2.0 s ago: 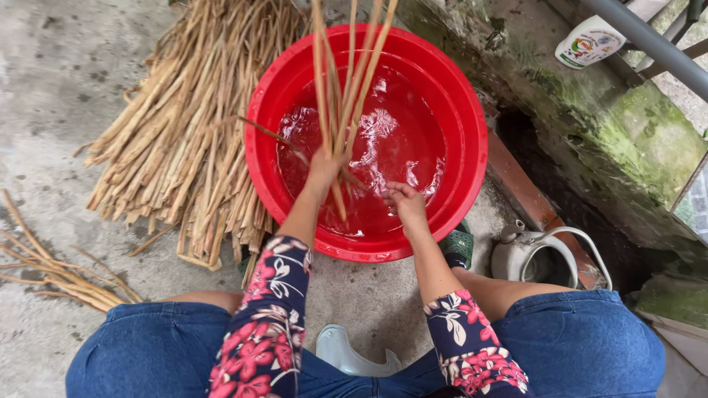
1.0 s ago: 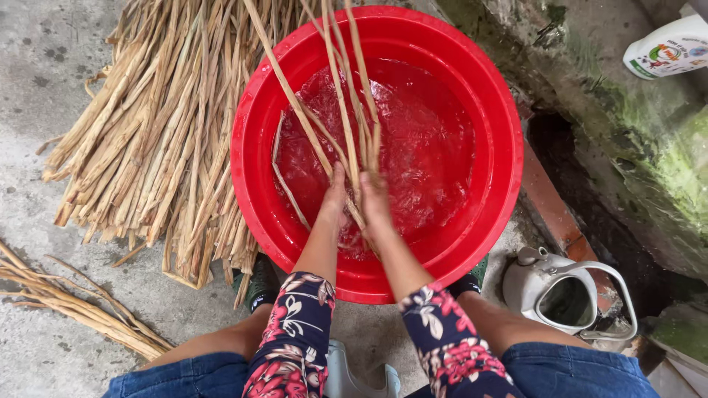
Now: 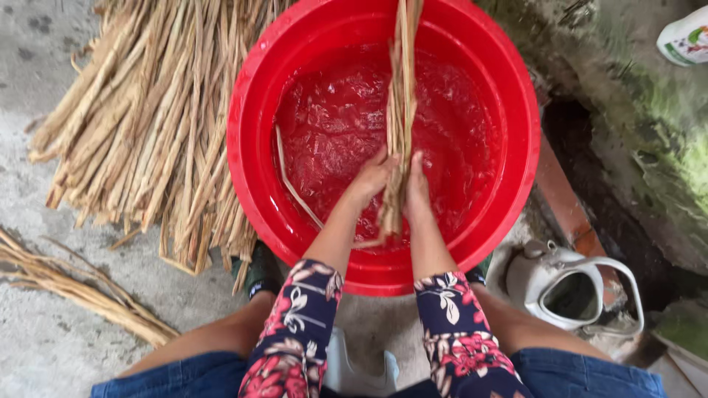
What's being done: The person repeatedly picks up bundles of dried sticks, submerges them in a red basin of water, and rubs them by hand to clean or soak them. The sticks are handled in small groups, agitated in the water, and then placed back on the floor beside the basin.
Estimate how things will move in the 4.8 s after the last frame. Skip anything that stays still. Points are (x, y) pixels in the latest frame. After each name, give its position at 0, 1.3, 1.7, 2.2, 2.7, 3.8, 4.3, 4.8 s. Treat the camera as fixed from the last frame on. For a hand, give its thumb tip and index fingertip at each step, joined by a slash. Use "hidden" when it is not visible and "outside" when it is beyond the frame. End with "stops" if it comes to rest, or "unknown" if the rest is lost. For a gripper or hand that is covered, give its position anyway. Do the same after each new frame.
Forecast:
bundle of dried sticks: (400, 116) (377, 115) (416, 118) (382, 114) (408, 104) (417, 89) stops
single bent dried stick: (288, 186) (326, 89) (365, 79) (353, 47) (353, 47) (505, 121) (520, 157) (690, 266)
left hand: (399, 152)/(394, 149) (357, 138)/(352, 141) (344, 93)/(342, 79) (376, 161)/(362, 165) (357, 148)/(363, 149) (386, 193)/(390, 200) (325, 178)/(334, 181) (391, 212)/(389, 197)
right hand: (419, 153)/(392, 159) (374, 182)/(368, 164) (387, 160)/(388, 159) (365, 177)/(361, 175) (372, 171)/(372, 172) (491, 98)/(466, 103) outside/(704, 79) outside

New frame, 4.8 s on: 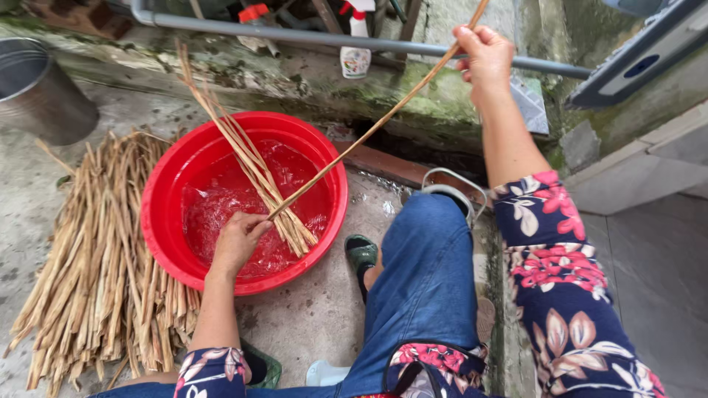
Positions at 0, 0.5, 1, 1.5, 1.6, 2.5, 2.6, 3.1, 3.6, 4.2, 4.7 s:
bundle of dried sticks: (252, 166) (252, 166) (252, 166) (252, 166) (252, 166) (247, 197) (256, 200) (228, 210) (235, 210) (254, 227) (278, 225)
single bent dried stick: (371, 130) (381, 176) (406, 118) (437, 101) (432, 115) (416, 132) stops
left hand: (269, 224)/(266, 219) (275, 220)/(276, 222) (384, 168)/(385, 164) (333, 174)/(332, 165) (290, 177)/(289, 171) (273, 220)/(288, 227) (282, 227)/(296, 239) (234, 225)/(249, 221) (238, 223)/(259, 215) (270, 226)/(280, 232) (275, 229)/(279, 240)
right hand: (459, 35)/(457, 43) (460, 141)/(462, 149) (439, 129)/(433, 132) (438, 114)/(444, 88) (435, 121)/(444, 95) (245, 205)/(251, 208) (257, 210)/(263, 216) (241, 223)/(242, 214) (245, 219)/(250, 226) (261, 195)/(263, 199) (262, 216)/(271, 220)

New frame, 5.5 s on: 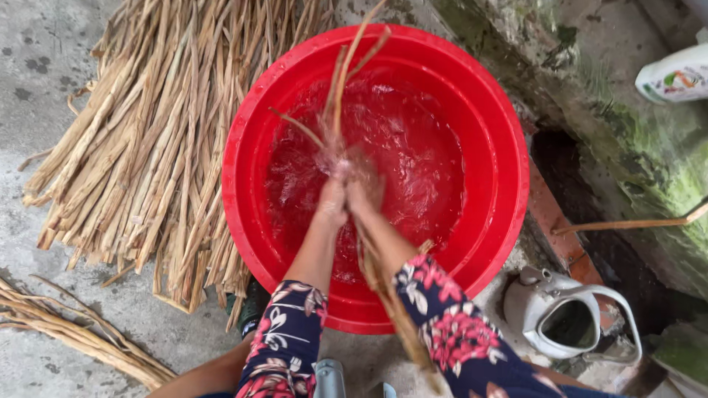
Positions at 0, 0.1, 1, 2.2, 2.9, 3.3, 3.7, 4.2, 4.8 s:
bundle of dried sticks: (356, 210) (364, 208) (340, 234) (350, 238) (334, 237) (373, 213) (358, 195) (349, 161) (332, 149)
left hand: (336, 157)/(354, 165) (352, 165)/(364, 170) (330, 148)/(354, 160) (368, 185)/(376, 188) (331, 151)/(345, 158) (382, 169)/(369, 144) (373, 190)/(343, 141) (350, 137)/(329, 117) (327, 159)/(326, 157)
right hand: (342, 169)/(345, 163) (363, 162)/(363, 163) (336, 157)/(329, 159) (385, 146)/(380, 158) (339, 178)/(344, 158) (384, 148)/(377, 147) (358, 157)/(353, 155) (385, 111)/(390, 97) (376, 162)/(368, 162)

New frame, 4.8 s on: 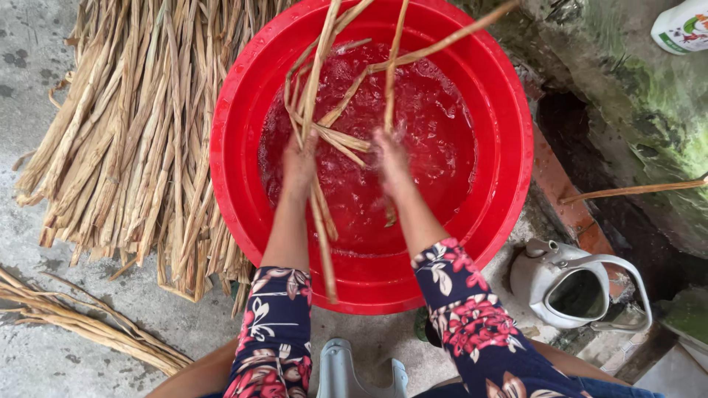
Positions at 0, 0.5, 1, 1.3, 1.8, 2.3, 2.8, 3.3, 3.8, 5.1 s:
bundle of dried sticks: (326, 127) (326, 118) (342, 125) (346, 122) (341, 130) (352, 110) (348, 113) (353, 119) (354, 131) (349, 113)
left hand: (322, 137)/(321, 135) (321, 154)/(323, 151) (338, 174)/(321, 173) (341, 175)/(342, 177) (340, 190)/(332, 195) (341, 177)/(346, 178) (326, 171)/(324, 169) (342, 176)/(341, 170) (340, 179)/(334, 181) (348, 156)/(369, 161)
right hand: (373, 137)/(366, 139) (380, 123)/(372, 127) (368, 106)/(366, 111) (366, 107)/(358, 106) (342, 185)/(343, 189) (381, 81)/(375, 83) (382, 119)/(376, 119) (369, 172)/(365, 171) (369, 197)/(372, 197) (350, 173)/(349, 155)

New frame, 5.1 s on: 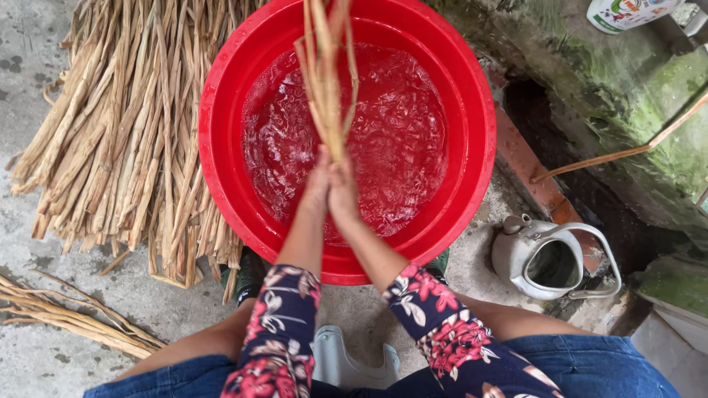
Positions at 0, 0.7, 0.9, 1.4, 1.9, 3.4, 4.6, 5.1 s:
bundle of dried sticks: (329, 105) (341, 119) (349, 117) (364, 109) (382, 154) (361, 154) (376, 123) (375, 148)
left hand: (330, 146)/(351, 152) (353, 187)/(354, 194) (358, 183)/(351, 172) (363, 178)/(354, 190) (317, 249)/(304, 224) (343, 234)/(319, 220) (331, 198)/(336, 177) (300, 200)/(308, 192)
right hand: (332, 159)/(331, 144) (346, 191)/(346, 195) (358, 183)/(351, 184) (341, 136)/(336, 137) (480, 57)/(461, 58) (362, 117)/(355, 114) (365, 128)/(360, 103) (503, 52)/(486, 52)

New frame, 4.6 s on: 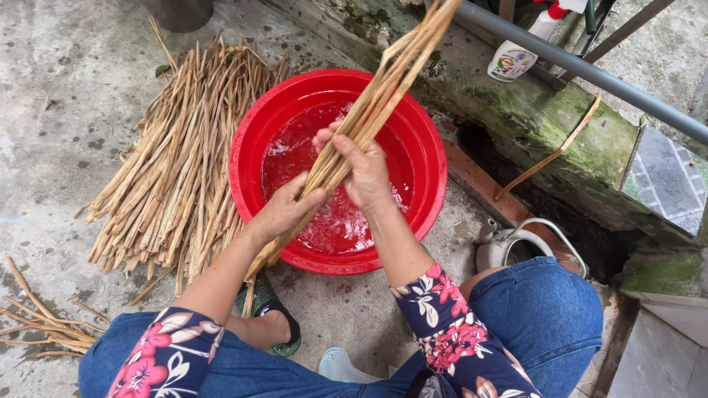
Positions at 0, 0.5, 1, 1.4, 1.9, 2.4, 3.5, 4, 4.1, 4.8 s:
bundle of dried sticks: (348, 138) (351, 159) (307, 140) (335, 169) (314, 138) (335, 166) (321, 140) (317, 135) (317, 142) (345, 160)
left hand: (323, 192)/(327, 185) (301, 195)/(307, 195) (265, 175)/(269, 176) (319, 188)/(322, 199) (301, 173)/(305, 176) (306, 203)/(311, 204) (302, 171)/(308, 168) (316, 123)/(329, 117) (310, 126)/(320, 113) (314, 197)/(295, 188)
right hand: (340, 137)/(336, 124) (425, 94)/(414, 95) (439, 116)/(399, 107) (374, 116)/(363, 116) (411, 124)/(376, 116) (390, 109)/(382, 108) (445, 97)/(420, 89) (316, 167)/(306, 153) (321, 173)/(308, 163) (366, 184)/(381, 175)

